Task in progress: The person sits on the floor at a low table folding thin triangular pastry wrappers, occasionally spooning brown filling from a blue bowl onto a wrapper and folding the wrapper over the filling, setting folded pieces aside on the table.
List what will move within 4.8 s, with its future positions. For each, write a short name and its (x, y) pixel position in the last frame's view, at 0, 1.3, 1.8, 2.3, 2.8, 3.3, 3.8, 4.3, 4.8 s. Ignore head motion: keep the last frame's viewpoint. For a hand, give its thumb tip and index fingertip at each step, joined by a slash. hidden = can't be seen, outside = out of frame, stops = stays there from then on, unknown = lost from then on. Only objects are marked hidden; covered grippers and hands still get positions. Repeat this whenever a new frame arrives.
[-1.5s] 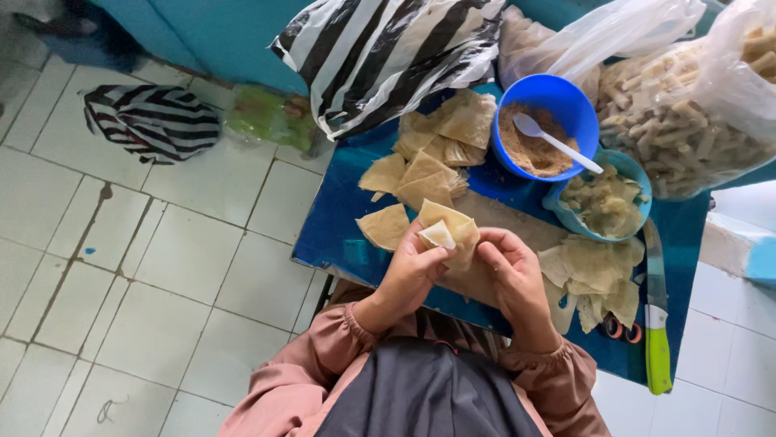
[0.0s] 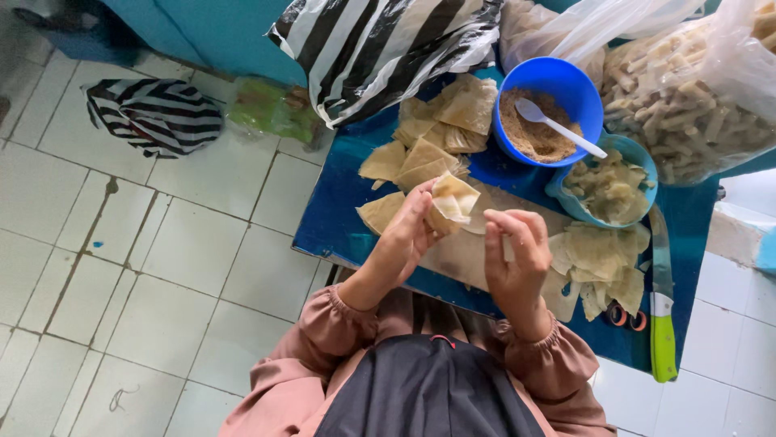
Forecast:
small bunch of pastry wrappers: (451, 203) (455, 247) (437, 259) (451, 231) (438, 205) (470, 225) (474, 232) (425, 223) (451, 254)
thin triangular pastry wrapper: hidden (478, 249) (489, 264) (473, 240) (469, 223) (467, 211) stops
thin triangular pastry wrapper: hidden hidden hidden hidden hidden hidden hidden (521, 236) (469, 256)
left hand: (425, 196)/(449, 178) (477, 258)/(469, 249) (456, 244)/(460, 241) (459, 235)/(453, 229) (450, 216)/(442, 202) (450, 237)/(472, 216) (463, 244)/(477, 220) (418, 224)/(432, 203) (456, 249)/(458, 240)
right hand: (486, 220)/(490, 208) (496, 249)/(485, 232) (494, 266)/(488, 254) (478, 234)/(485, 229) (479, 217)/(492, 213) (462, 248)/(472, 240) (473, 256)/(473, 252) (532, 251)/(531, 234) (489, 257)/(485, 243)

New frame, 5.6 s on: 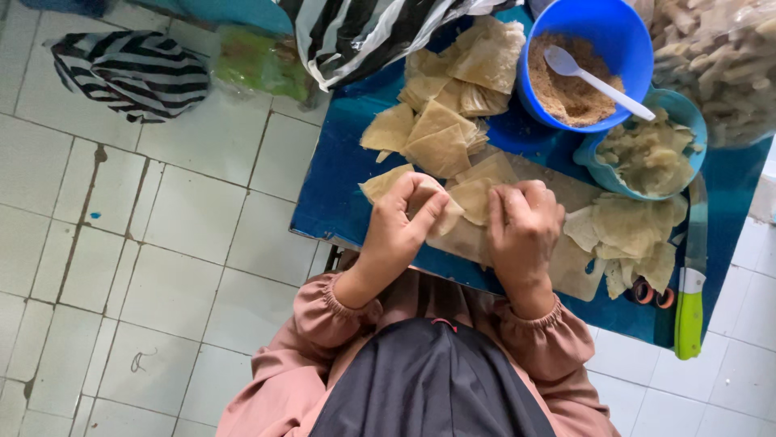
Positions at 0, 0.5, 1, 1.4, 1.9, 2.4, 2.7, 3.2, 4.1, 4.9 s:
small bunch of pastry wrappers: (439, 209) (486, 237) (480, 205) hidden hidden hidden hidden hidden hidden hidden
stack of triangular pastry wrappers: (382, 185) (382, 185) (401, 195) (419, 193) (442, 204) (387, 173) (389, 186) stops
thin bunch of pastry wrappers: hidden hidden hidden hidden hidden (496, 201) (481, 213) (471, 229) (489, 248) (434, 253)
left hand: (443, 198)/(440, 195) (469, 230)/(470, 218) (400, 184)/(384, 163) (422, 203)/(417, 196) (444, 225)/(440, 210) (389, 178)/(387, 168) (459, 230)/(450, 207) (465, 235)/(466, 225) (468, 258)/(463, 250) (445, 205)/(451, 195)
right hand: (494, 196)/(499, 189) (501, 228)/(508, 222) (489, 212)/(493, 207) (425, 217)/(432, 201) (469, 213)/(467, 199) (520, 204)/(520, 195) (497, 221)/(508, 205) (490, 233)/(489, 225) (497, 249)/(515, 223) (466, 247)/(465, 235)

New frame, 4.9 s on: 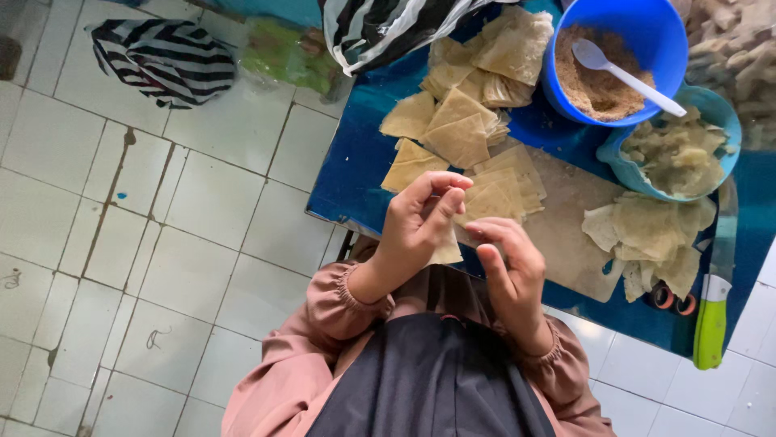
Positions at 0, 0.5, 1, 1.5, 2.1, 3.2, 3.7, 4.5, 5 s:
thin bunch of pastry wrappers: (446, 243) (480, 245) (472, 249) (490, 219) (494, 216) hidden hidden hidden hidden
few layered pastry wrappers: hidden hidden hidden hidden hidden (444, 243) (431, 280) (492, 296) (451, 289)
left hand: (460, 195)/(467, 185) (477, 233)/(472, 203) (467, 236)/(476, 225) (465, 217)/(464, 198) (374, 172)/(374, 154) (426, 220)/(429, 170) (411, 249)/(440, 231) (428, 266)/(441, 252) (447, 264)/(456, 253)
right hand: (479, 240)/(479, 228) (510, 238)/(500, 231) (496, 245)/(500, 233) (497, 223)/(508, 216) (411, 203)/(412, 188) (459, 229)/(455, 223) (444, 260)/(438, 258) (497, 286)/(511, 278) (488, 284)/(484, 266)

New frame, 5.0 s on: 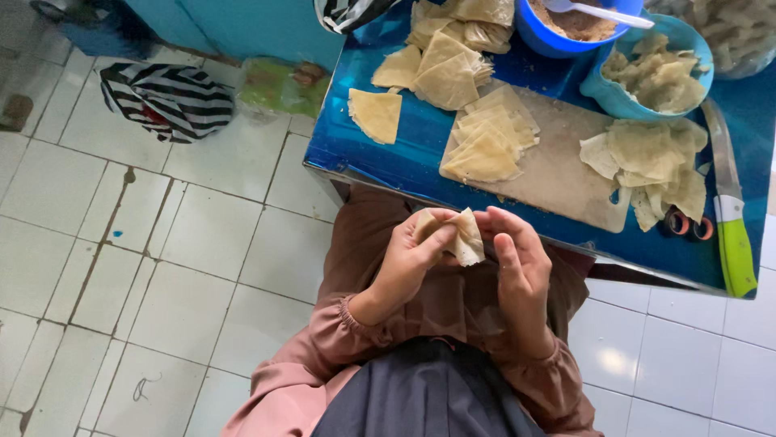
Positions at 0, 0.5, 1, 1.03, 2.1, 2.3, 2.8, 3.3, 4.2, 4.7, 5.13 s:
few layered pastry wrappers: (458, 237) (457, 176) (440, 190) (443, 187) (475, 177) (470, 174) (470, 174) (470, 174) (470, 174) hidden hidden
left hand: (452, 227)/(460, 218) (470, 173)/(464, 165) (422, 162)/(466, 147) (425, 163)/(470, 147) (457, 191)/(449, 180) (445, 194)/(438, 164) (409, 169)/(399, 139) (410, 168)/(400, 139) (425, 160)/(418, 134) (463, 193)/(466, 183) (474, 189)/(463, 183)
right hand: (496, 238)/(490, 219) (498, 164)/(504, 159) (496, 174)/(494, 159) (490, 182)/(488, 167) (498, 177)/(501, 168) (624, 154)/(628, 129) (648, 164)/(635, 139) (659, 151)/(651, 143) (659, 157)/(666, 141) (530, 209)/(486, 180) (548, 198)/(522, 174)

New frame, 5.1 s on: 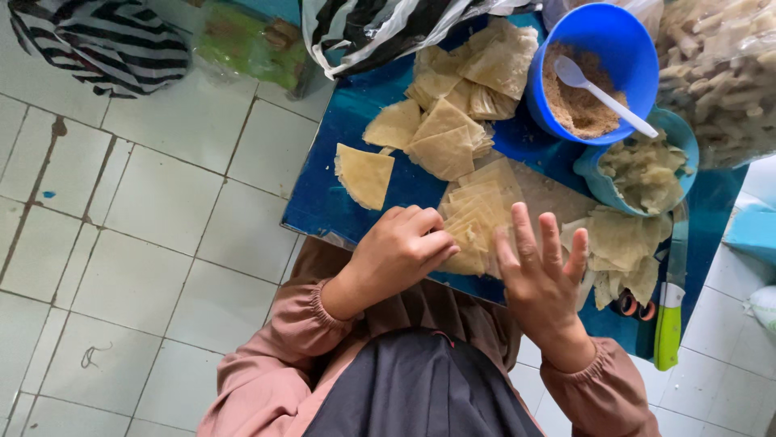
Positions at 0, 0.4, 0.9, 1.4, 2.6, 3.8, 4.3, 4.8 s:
left hand: (454, 252)/(445, 246) (454, 252)/(455, 222) (449, 250)/(463, 208) (443, 248)/(454, 203) (457, 202)/(469, 191) (455, 200)/(473, 178) stops
right hand: (520, 255)/(500, 228) (510, 251)/(468, 232) (519, 218)/(487, 193) (590, 221)/(606, 194) (522, 224)/(491, 183) (541, 195)/(526, 155) (533, 239)/(522, 222) (523, 196)/(504, 145)

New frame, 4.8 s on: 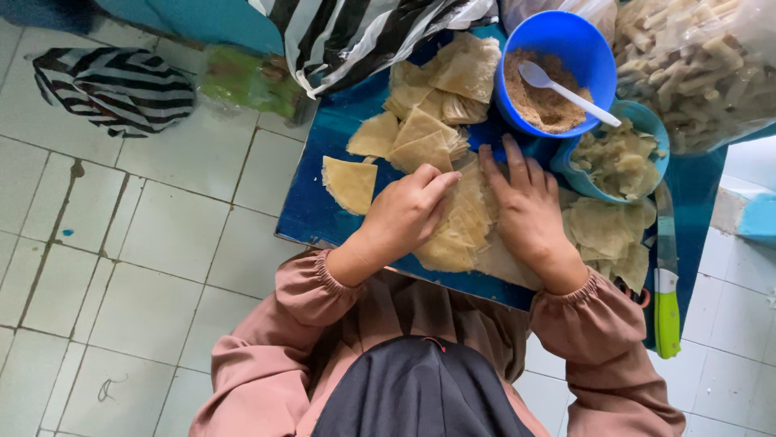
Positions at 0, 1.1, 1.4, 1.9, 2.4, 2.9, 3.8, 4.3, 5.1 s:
thin triangular pastry wrapper: hidden hidden hidden (466, 240) (565, 225) (590, 244) (612, 245) (610, 245) hidden
thin triangular pastry wrapper: hidden hidden hidden (467, 252) (495, 230) (504, 226) (512, 253) stops
left hand: (445, 202)/(457, 176) (436, 215)/(441, 184) (425, 229)/(420, 205) (420, 228)/(415, 216) (431, 231)/(432, 227) (484, 236)/(485, 231) (476, 249)/(482, 238) (478, 244)/(481, 240) (490, 243)/(505, 224)
right hand: (510, 195)/(486, 148) (487, 251)/(487, 221) (441, 275)/(420, 256) (488, 241)/(514, 193) (590, 227)/(608, 186) (590, 245)/(630, 208) (619, 247)/(637, 207) (644, 194)/(691, 168) (587, 79)/(578, 77)

